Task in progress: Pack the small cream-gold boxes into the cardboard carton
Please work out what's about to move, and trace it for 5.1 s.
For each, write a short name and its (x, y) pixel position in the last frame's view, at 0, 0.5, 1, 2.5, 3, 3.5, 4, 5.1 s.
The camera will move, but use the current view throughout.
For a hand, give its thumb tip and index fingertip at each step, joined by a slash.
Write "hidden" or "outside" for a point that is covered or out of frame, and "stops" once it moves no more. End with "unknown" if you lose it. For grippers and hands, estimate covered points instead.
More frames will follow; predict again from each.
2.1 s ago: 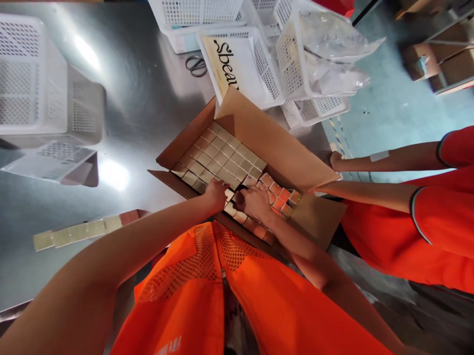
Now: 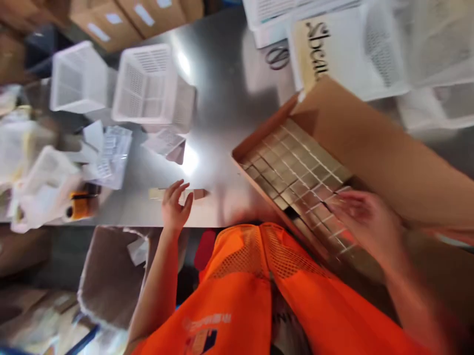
small cream-gold box: (189, 195) (183, 194) (293, 188) (342, 199) (321, 191) (321, 191) (321, 191) hidden
small cream-gold box: (156, 194) (155, 193) (176, 196) stops
left hand: (188, 195)/(187, 189) (148, 189)/(154, 191) (181, 190)/(167, 176) (273, 229)/(277, 228) stops
right hand: (326, 204)/(332, 195) (191, 203)/(186, 190) (301, 200)/(313, 187) (339, 199)/(349, 188) (346, 191)/(345, 183) (329, 206)/(336, 192) (332, 199)/(337, 191) (313, 211)/(322, 201)

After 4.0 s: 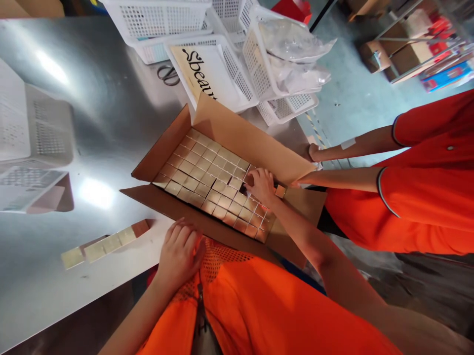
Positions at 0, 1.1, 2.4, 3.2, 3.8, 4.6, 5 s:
small cream-gold box: (127, 236) (127, 236) (127, 236) (127, 236) (137, 236) (239, 215) (232, 218)
small cream-gold box: (111, 244) (111, 244) (111, 244) (111, 244) (129, 243) (149, 235) (149, 235)
small cream-gold box: (94, 251) (94, 251) (94, 251) (94, 251) (114, 247) (137, 241) (136, 242)
left hand: (201, 237)/(204, 235) (201, 237)/(204, 235) (201, 236)/(203, 234) (104, 256)/(61, 244) (137, 241)/(132, 230) (148, 240)/(139, 231) (147, 240)/(137, 233)
right hand: (246, 185)/(247, 177) (237, 200)/(241, 189) (232, 219)/(237, 213) (188, 207)/(186, 196) (136, 239)/(137, 231) (246, 222)/(245, 216) (239, 226)/(231, 222)

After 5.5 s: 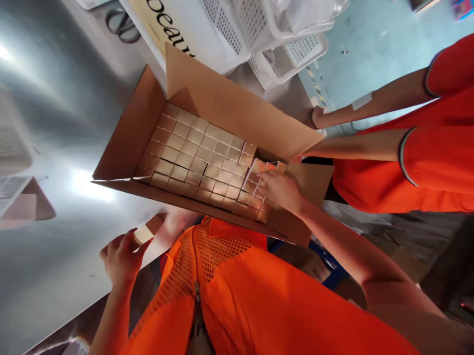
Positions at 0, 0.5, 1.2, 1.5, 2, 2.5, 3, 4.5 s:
small cream-gold box: (145, 233) (163, 228) (164, 224) (162, 228) (165, 223) (164, 224) (163, 225) (189, 250)
small cream-gold box: (135, 240) (151, 234) (153, 231) (152, 237) (154, 231) (153, 233) (153, 233) (171, 258)
left hand: (147, 235)/(135, 229) (159, 231)/(151, 223) (158, 231)/(149, 221) (158, 231)/(151, 222) (159, 231)/(151, 222) (159, 232)/(150, 222) (159, 232)/(150, 222) (176, 255)/(170, 236)
right hand: (258, 185)/(256, 177) (259, 167)/(258, 158) (254, 179)/(256, 170) (259, 172)/(258, 164) (248, 191)/(249, 178) (248, 182)/(251, 174) (246, 199)/(248, 189) (187, 264)/(161, 246)

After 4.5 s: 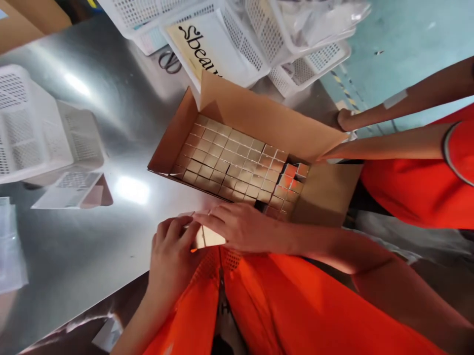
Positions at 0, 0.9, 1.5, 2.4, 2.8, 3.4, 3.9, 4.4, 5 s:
small cream-gold box: (213, 235) (262, 208) (262, 210) hidden hidden hidden hidden hidden hidden
small cream-gold box: (199, 238) (186, 235) (190, 227) (189, 229) stops
small cream-gold box: (302, 171) (302, 171) (299, 167) (295, 162) (305, 160) (291, 160) (293, 162) hidden hidden
left hand: (202, 237)/(199, 218) (185, 236)/(183, 229) (189, 231)/(184, 225) (184, 233)/(183, 225) (182, 235)/(183, 227) unknown
right hand: (212, 241)/(193, 222) (268, 215)/(269, 207) (288, 179)/(284, 164) (302, 170)/(296, 162) (310, 169)/(306, 150) (291, 166)/(288, 158) (287, 190)/(281, 179) (287, 183)/(281, 173) (297, 181)/(286, 175)

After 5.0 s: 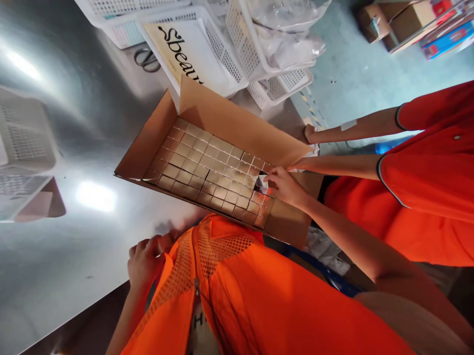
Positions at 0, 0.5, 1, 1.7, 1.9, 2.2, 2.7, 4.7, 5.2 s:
small cream-gold box: (165, 242) (165, 242) (164, 242) (163, 244) (166, 241) (165, 243) (165, 243) (184, 233) (283, 203)
small cream-gold box: hidden hidden hidden hidden hidden hidden hidden (170, 240) (152, 251)
left hand: (155, 252)/(158, 237) (157, 252)/(158, 237) (157, 251)/(157, 237) (159, 250)/(157, 237) (159, 248)/(157, 236) (157, 250)/(157, 238) (158, 250)/(157, 237) (168, 244)/(170, 230) (156, 249)/(143, 235)
right hand: (272, 187)/(262, 181) (274, 184)/(266, 174) (261, 184)/(263, 168) (256, 204)/(257, 192) (256, 201)/(258, 191) (259, 192)/(261, 183) (254, 215)/(255, 203) (199, 249)/(188, 231) (266, 208)/(276, 172)

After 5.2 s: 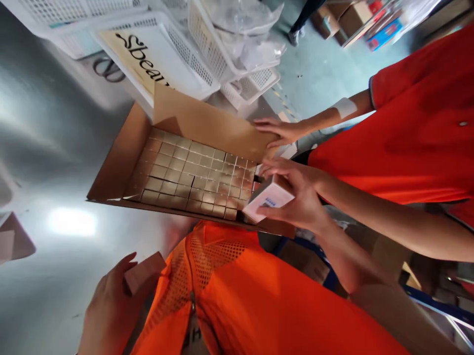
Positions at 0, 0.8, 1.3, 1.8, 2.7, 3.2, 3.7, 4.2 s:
small cream-gold box: (267, 199) (246, 217) (250, 217) (254, 218) stops
small cream-gold box: (144, 272) (151, 272) (142, 274) (253, 205) (267, 186) stops
left hand: (148, 269)/(132, 257) (157, 267)/(145, 258) (144, 273)/(129, 264) (263, 212)/(234, 181) (224, 194)/(218, 192) (142, 223)/(142, 216) (146, 217)/(141, 211) (153, 222)/(150, 215)
right hand: (252, 206)/(256, 171) (249, 222)/(253, 213) unknown

